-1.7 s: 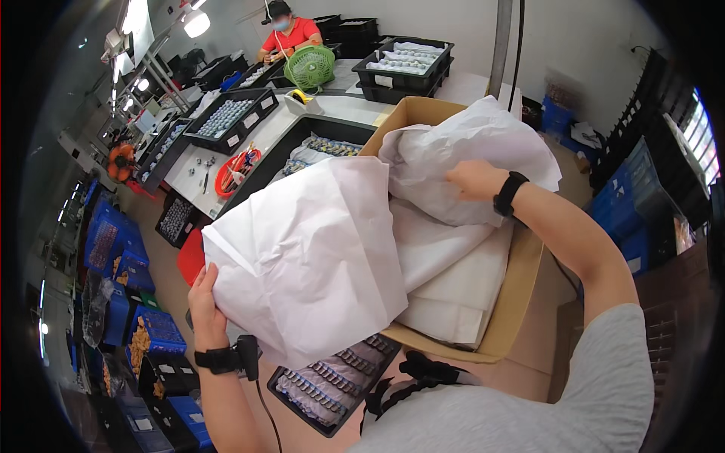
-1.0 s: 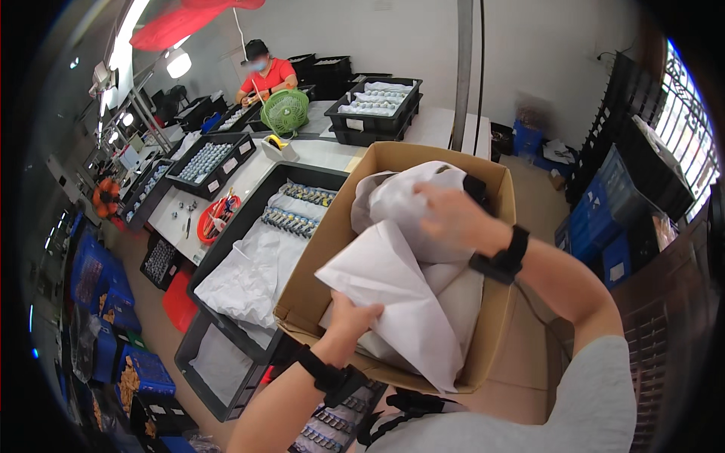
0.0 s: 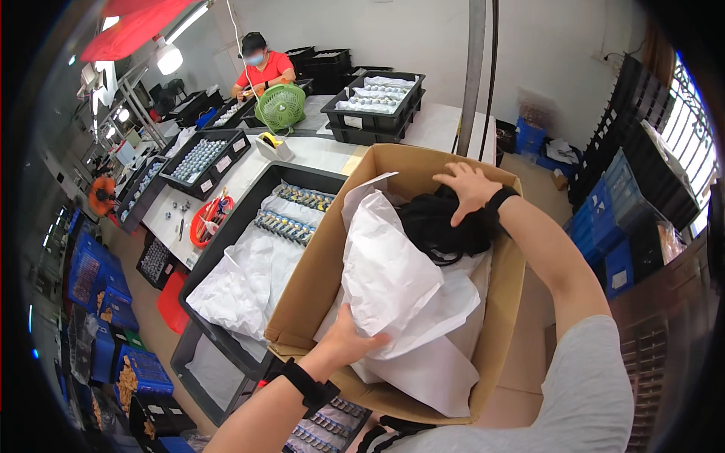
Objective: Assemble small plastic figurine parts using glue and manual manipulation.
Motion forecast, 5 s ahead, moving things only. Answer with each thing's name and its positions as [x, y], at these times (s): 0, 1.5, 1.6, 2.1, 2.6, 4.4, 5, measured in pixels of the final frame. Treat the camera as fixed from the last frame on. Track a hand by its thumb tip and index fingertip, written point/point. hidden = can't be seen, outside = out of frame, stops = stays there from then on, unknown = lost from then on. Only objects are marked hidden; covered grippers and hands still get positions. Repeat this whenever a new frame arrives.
crumpled white paper sheet: [387, 270] [283, 230] [280, 238] [267, 310] [276, 333] [610, 200] [360, 241]
folded white paper sheet: [425, 368] [425, 368] [425, 368] [425, 368] [425, 368] [391, 298] [407, 347]
black bag with straps: [444, 226] [445, 201] [446, 201] [444, 212] [448, 241] stops
left hand: [390, 337]/[352, 305] [147, 265]/[160, 256] [146, 290]/[157, 279] [173, 389]/[177, 376] [183, 395]/[187, 380] [431, 351]/[420, 328] [408, 395]/[397, 375]
right hand: [458, 224]/[436, 178] [464, 168]/[460, 164] [465, 169]/[460, 165] [462, 187]/[458, 180] [391, 228]/[385, 187] [636, 192]/[637, 171] [374, 320]/[356, 324]

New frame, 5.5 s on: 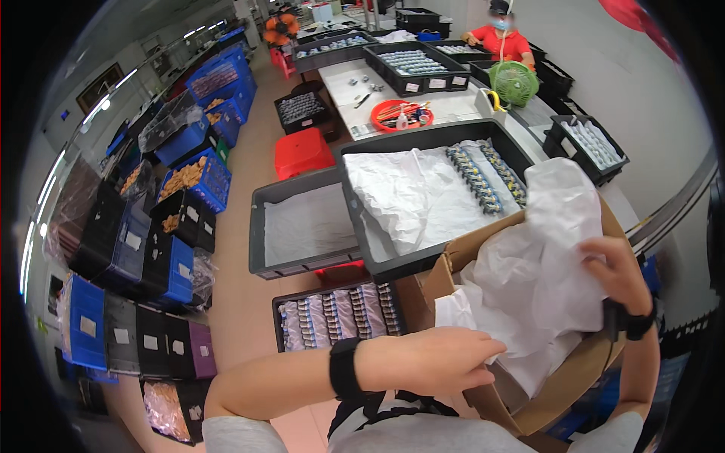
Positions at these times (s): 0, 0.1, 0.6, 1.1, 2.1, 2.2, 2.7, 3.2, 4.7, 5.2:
crumpled white paper sheet: [563, 238] [595, 230] [370, 289] [247, 406] [189, 396] [184, 386] [155, 345] [169, 263] [302, 223] [298, 226]
folded white paper sheet: [510, 306] [509, 304] [520, 293] [528, 284] [528, 284] [528, 284] [528, 284] [528, 284] hidden hidden
left hand: [486, 379]/[492, 355] [454, 385]/[465, 357] [275, 447]/[233, 367] [189, 405]/[191, 396] [177, 402]/[167, 394] [173, 392]/[163, 383] [148, 359]/[142, 344] [146, 263]/[138, 249] [298, 189]/[300, 193] [297, 210]/[309, 214]
right hand: [593, 263]/[583, 251] [641, 229]/[634, 210] [326, 316]/[310, 285] [313, 353]/[295, 341] [543, 241]/[536, 228] [454, 265]/[447, 247] [169, 355]/[172, 339] [195, 239]/[197, 233] [326, 228]/[341, 256] [271, 223]/[286, 236]

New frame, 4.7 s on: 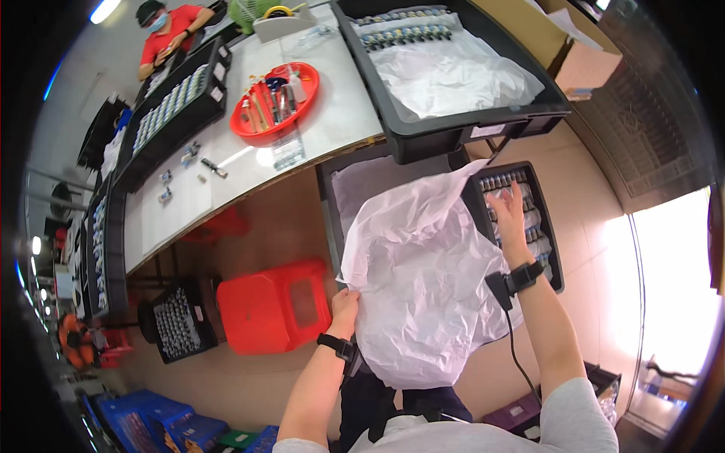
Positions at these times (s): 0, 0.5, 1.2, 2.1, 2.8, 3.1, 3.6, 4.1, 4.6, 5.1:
crumpled white paper sheet: [421, 277] [419, 260] [415, 238] [428, 236] [422, 238] [427, 246] [427, 239] [409, 233] [384, 226] [384, 226]
left hand: [358, 293]/[360, 292] [399, 289]/[407, 268] [367, 220]/[375, 194] [386, 209]/[389, 182] [364, 225]/[370, 182] [361, 229]/[366, 183] [372, 230]/[376, 188] [383, 229]/[380, 195] [367, 234]/[365, 211] [342, 248]/[348, 231]
right hand: [490, 196]/[512, 183] [418, 331]/[441, 299] [392, 311]/[425, 294] [389, 318]/[421, 297] [390, 338]/[419, 302] [408, 348]/[417, 321] [438, 315]/[473, 304] [434, 317]/[461, 294] [433, 302]/[458, 282] [394, 213]/[407, 192]

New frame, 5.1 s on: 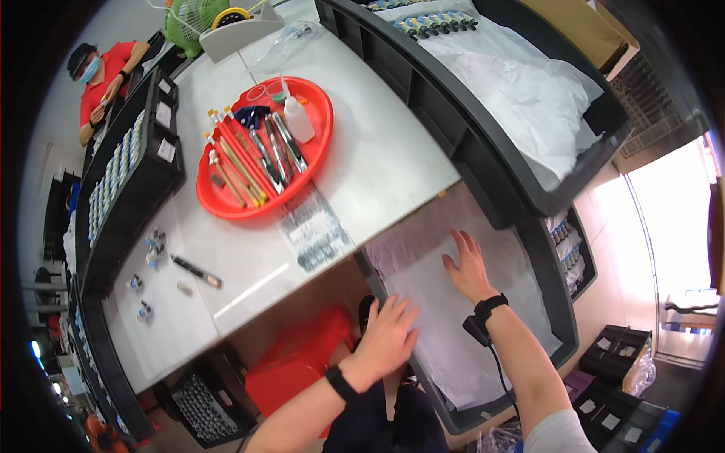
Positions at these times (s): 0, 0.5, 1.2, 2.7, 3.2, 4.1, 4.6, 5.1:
bunch of blue-haired figurines: hidden hidden hidden [152, 151] [152, 157] [134, 145] [145, 281] [149, 283]
bunch of blue-haired figurines: hidden hidden hidden [145, 168] [144, 169] [146, 170] [138, 164] [67, 261]
left hand: [411, 333]/[414, 311] [335, 353]/[340, 342] [285, 391]/[288, 383] [109, 212]/[111, 198] [140, 187]/[140, 153] [146, 186]/[145, 157] [142, 177]/[137, 151] [73, 283]/[65, 248]
right hand: [447, 261]/[456, 231] [445, 246]/[448, 224] [438, 314]/[428, 316] [162, 161]/[145, 147] [161, 168]/[143, 150] [138, 160]/[128, 151] [153, 301]/[139, 284] [117, 149]/[113, 143]

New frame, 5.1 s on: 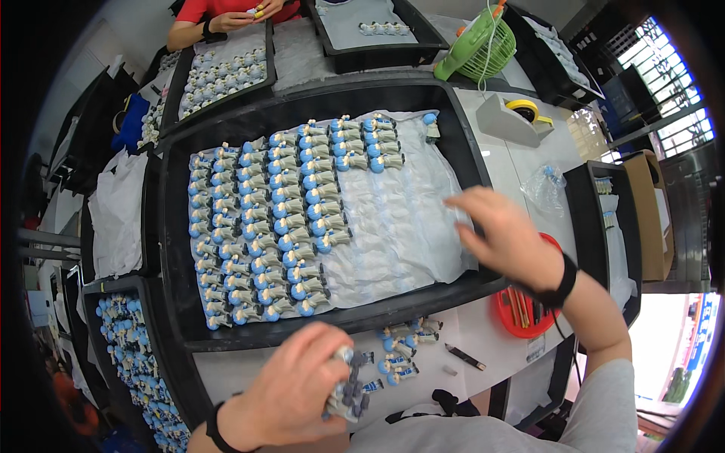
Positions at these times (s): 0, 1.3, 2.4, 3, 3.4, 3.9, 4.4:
single blue-haired figurine: [431, 126] [437, 144] [362, 358] stops
bunch of blue-haired figurines: [306, 283] [306, 283] [309, 277] [308, 270] [308, 267] [307, 268] [286, 332]
left hand: [344, 406]/[352, 366] [313, 304]/[313, 249] [321, 301]/[326, 235] [325, 304]/[330, 252] [324, 303]/[333, 260] [324, 302]/[328, 259] [310, 364]/[288, 310]
right hand: [463, 228]/[451, 206] [463, 152]/[453, 143] [389, 384]/[387, 371] [383, 349]/[373, 338] [363, 237]/[344, 218] [354, 238]/[328, 207] [351, 236]/[333, 212]

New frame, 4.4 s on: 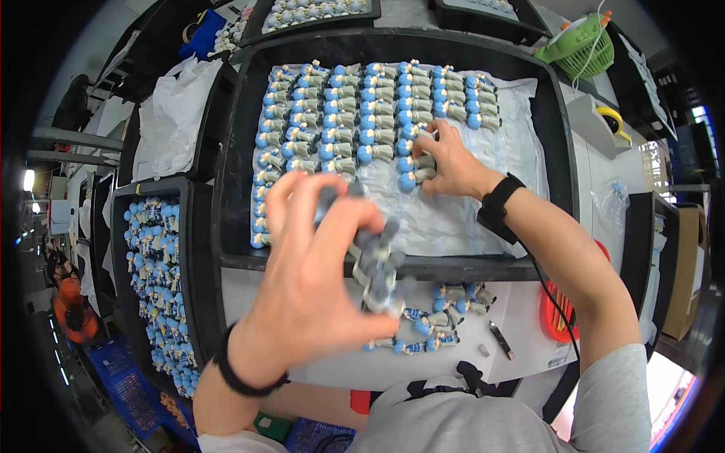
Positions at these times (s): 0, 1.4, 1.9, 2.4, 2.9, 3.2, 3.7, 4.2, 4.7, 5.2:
red plastic stool: hidden [378, 402] [384, 385] [407, 404] hidden hidden hidden hidden [415, 383] [415, 383]
bunch of blue-haired figurines: [372, 258] [380, 317] stops
bunch of blue-haired figurines: [416, 159] [523, 307] [461, 309] [463, 321] [451, 304] stops
small gray and red sanding pad: [484, 350] [484, 350] [484, 350] [484, 350] [484, 350] [484, 350] [484, 350] [485, 346] [475, 355] [475, 361]
left hand: [373, 305]/[375, 233] [353, 391]/[333, 383] [383, 382]/[355, 385] [397, 387]/[381, 386] [375, 311]/[369, 297] [368, 317]/[366, 305] [391, 393]/[396, 392] [351, 353]/[348, 346] [354, 356]/[356, 353] [349, 359]/[350, 354]
right hand: [425, 183]/[414, 154] [513, 344]/[524, 270] [482, 326]/[474, 305] [477, 344]/[482, 313] [561, 359]/[571, 345] [575, 387]/[564, 383] [547, 328]/[552, 319] [486, 346]/[489, 341] [480, 351]/[482, 344] [480, 359]/[481, 351]

